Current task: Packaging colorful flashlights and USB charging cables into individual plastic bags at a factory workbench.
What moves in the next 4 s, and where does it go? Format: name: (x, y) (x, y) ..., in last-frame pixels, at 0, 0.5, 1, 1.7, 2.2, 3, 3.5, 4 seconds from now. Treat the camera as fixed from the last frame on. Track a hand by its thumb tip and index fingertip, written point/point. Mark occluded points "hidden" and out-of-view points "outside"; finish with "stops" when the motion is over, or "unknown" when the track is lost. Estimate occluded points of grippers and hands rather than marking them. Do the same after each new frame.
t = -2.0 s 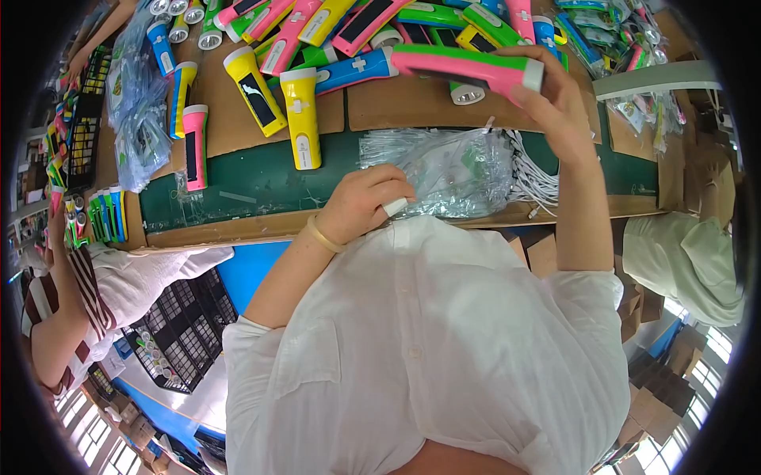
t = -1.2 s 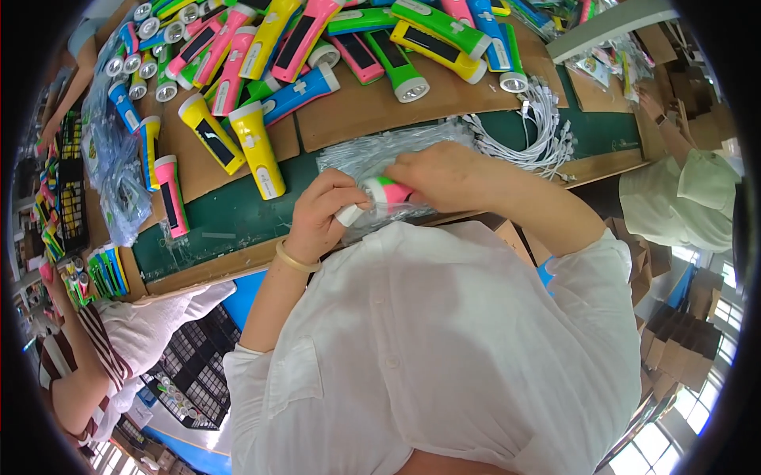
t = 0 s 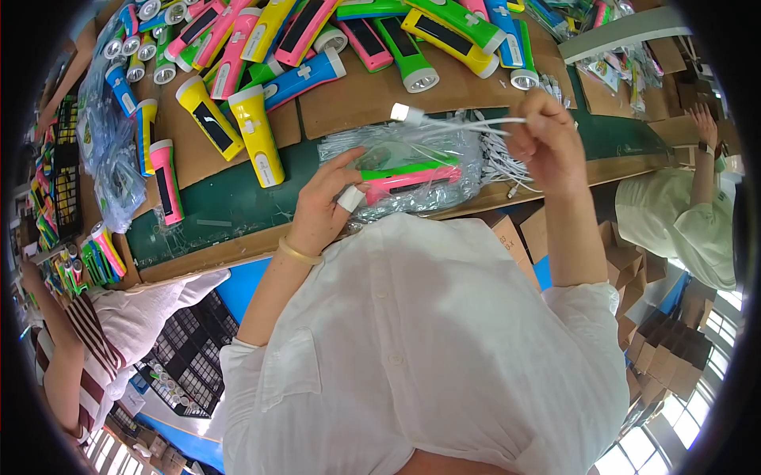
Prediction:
pink and green flashlight: (407, 180) (407, 180) (380, 193) (400, 186) (436, 174) hidden hidden hidden
clear plastic bag: (411, 178) (393, 181) (391, 190) (396, 180) (423, 174) hidden hidden hidden
clear plastic bag: hidden hidden hidden hidden hidden (415, 169) (390, 184) (391, 185)
white USB cable: (473, 122) (398, 155) hidden hidden hidden hidden hidden hidden
left hand: (361, 188)/(360, 181) (340, 185)/(336, 174) (342, 189)/(343, 179) (341, 163)/(342, 157) (364, 180)/(362, 168) (365, 177)/(366, 169) (343, 182)/(343, 168) (352, 184)/(356, 177)
right hand: (532, 116)/(532, 130) (421, 168)/(426, 161) (362, 190)/(362, 178) (442, 180)/(441, 169) (486, 121)/(484, 118) (438, 50)/(431, 40) (386, 173)/(380, 156) (380, 177)/(383, 168)

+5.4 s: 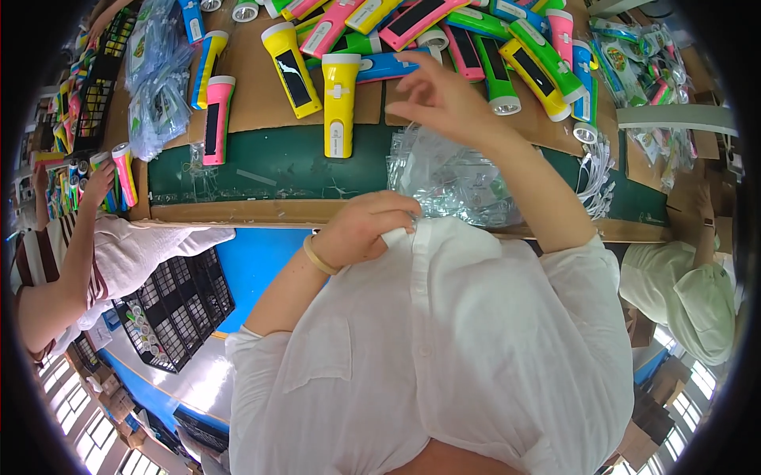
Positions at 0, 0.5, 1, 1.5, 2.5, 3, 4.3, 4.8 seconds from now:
yellow and green flashlight: (339, 106) (379, 107) (444, 122) (465, 140) (449, 129) (512, 132) (477, 192) (475, 190)
clear plastic bag: (442, 180) (422, 182) (457, 198) (462, 202) (449, 199) (464, 194) (482, 191) (480, 191)
white USB cable: hidden hidden hidden hidden hidden hidden (601, 178) (701, 154)
left hand: (387, 230)/(406, 226) (380, 212)/(381, 206) (412, 233)/(413, 218) (420, 242)/(416, 228) (435, 225)/(432, 209) (421, 217)/(431, 213) (431, 192)/(434, 185) (429, 196)/(432, 188)
right hand: (394, 114)/(401, 59) (372, 118)/(380, 62) (426, 144)/(427, 79) (473, 152)/(445, 97) (428, 156)/(450, 113) (506, 159)/(510, 109) (607, 183)/(603, 181) (708, 177)/(700, 175)

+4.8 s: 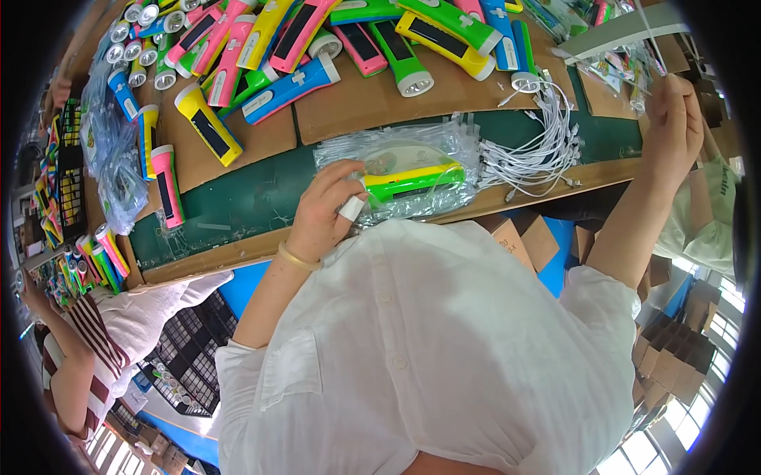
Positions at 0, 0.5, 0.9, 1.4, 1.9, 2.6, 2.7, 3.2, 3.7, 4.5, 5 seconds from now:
yellow and green flashlight: (411, 180) (411, 180) (411, 180) (411, 180) (390, 184) outside outside hidden hidden hidden hidden
green and yellow flashlight: (452, 20) (452, 20) (452, 20) (452, 20) (452, 20) (452, 20) (452, 20) (452, 20) (452, 20) (452, 20) (438, 137)
clear plastic bag: (414, 179) (411, 179) (405, 178) (403, 177) (394, 191) (544, 4) outside hidden hidden hidden hidden
clear plastic bag: hidden hidden hidden hidden hidden (414, 174) (414, 174) (404, 175) (392, 181) (409, 179) (415, 185)
white USB cable: (655, 57) (445, 145) (425, 157) (402, 160) hidden hidden hidden hidden hidden hidden hidden
left hand: (360, 201)/(359, 193) (361, 199)/(357, 190) (348, 187)/(342, 177) (342, 187)/(339, 179) (350, 197)/(352, 187) (354, 168)/(354, 153) (363, 169)/(362, 153) (368, 168)/(369, 157) (334, 183)/(331, 173) (351, 201)/(361, 194) (365, 206)/(370, 200)
right hand: (673, 83)/(662, 83) (471, 134)/(478, 142) (463, 177)/(475, 179) (459, 185)/(467, 182) (372, 199)/(368, 174) (581, 12)/(572, 16) outside (395, 156)/(386, 141) (369, 172)/(352, 163) (469, 57)/(475, 22) (481, 138)/(456, 107)

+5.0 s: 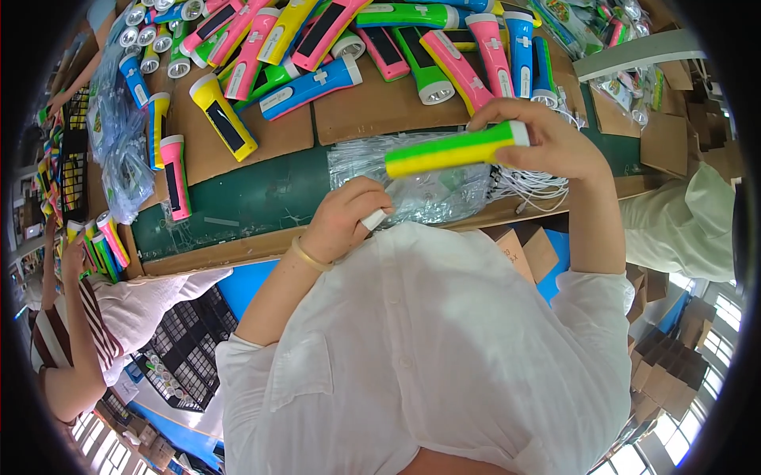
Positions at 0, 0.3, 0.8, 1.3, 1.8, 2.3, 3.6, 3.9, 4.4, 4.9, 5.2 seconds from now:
green and yellow flashlight: (458, 150) (420, 181) (403, 174) (403, 198) (415, 196) (416, 199) (391, 209) (414, 192) hidden hidden hidden
clear plastic bag: (430, 195) (433, 206) (425, 207) (419, 206) (423, 195) (422, 195) (408, 206) (408, 197) hidden hidden hidden
clear plastic bag: hidden hidden hidden hidden hidden hidden hidden hidden (430, 181) (418, 189) (406, 184)
white USB cable: hidden hidden hidden hidden (556, 127) (443, 162) hidden hidden hidden hidden hidden
left hand: (379, 213)/(386, 207) (387, 214)/(394, 207) (374, 220)/(380, 214) (372, 200)/(378, 194) (361, 204)/(360, 196) (364, 207)/(362, 200) (358, 202)/(361, 193) (334, 185)/(337, 181) (387, 161)/(390, 145) (386, 168)/(388, 158) (356, 180)/(354, 169)
right hand: (499, 153)/(476, 121) (437, 212)/(407, 163) (415, 205)/(405, 166) (433, 185)/(424, 168) (562, 118)/(564, 121) (493, 159)/(502, 172) (381, 202)/(383, 188) (462, 169)/(463, 163) (658, 26)/(653, 22) (409, 163)/(408, 153) (409, 162)/(402, 154)

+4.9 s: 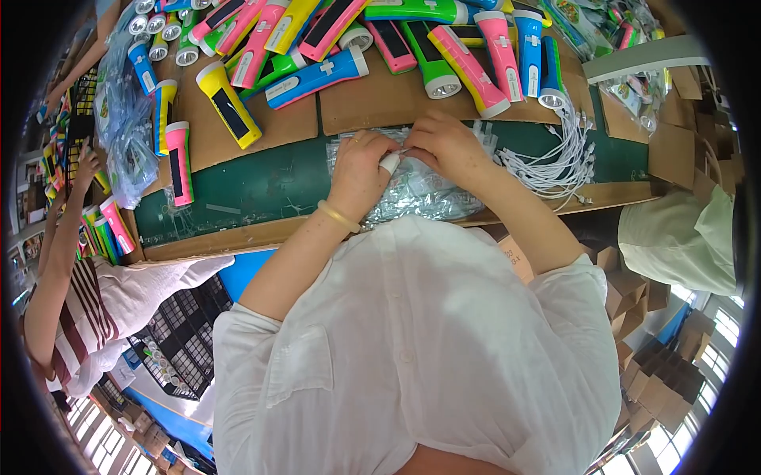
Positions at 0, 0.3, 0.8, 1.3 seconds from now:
clear plastic bag: (422, 182) (410, 176) (413, 185) (439, 180)
left hand: (390, 159)/(393, 150) (359, 170)/(358, 159) (346, 182)/(365, 164) (392, 199)/(406, 197)
right hand: (413, 155)/(413, 146) (414, 154)/(407, 145) (406, 169)/(401, 161) (480, 110)/(486, 73)

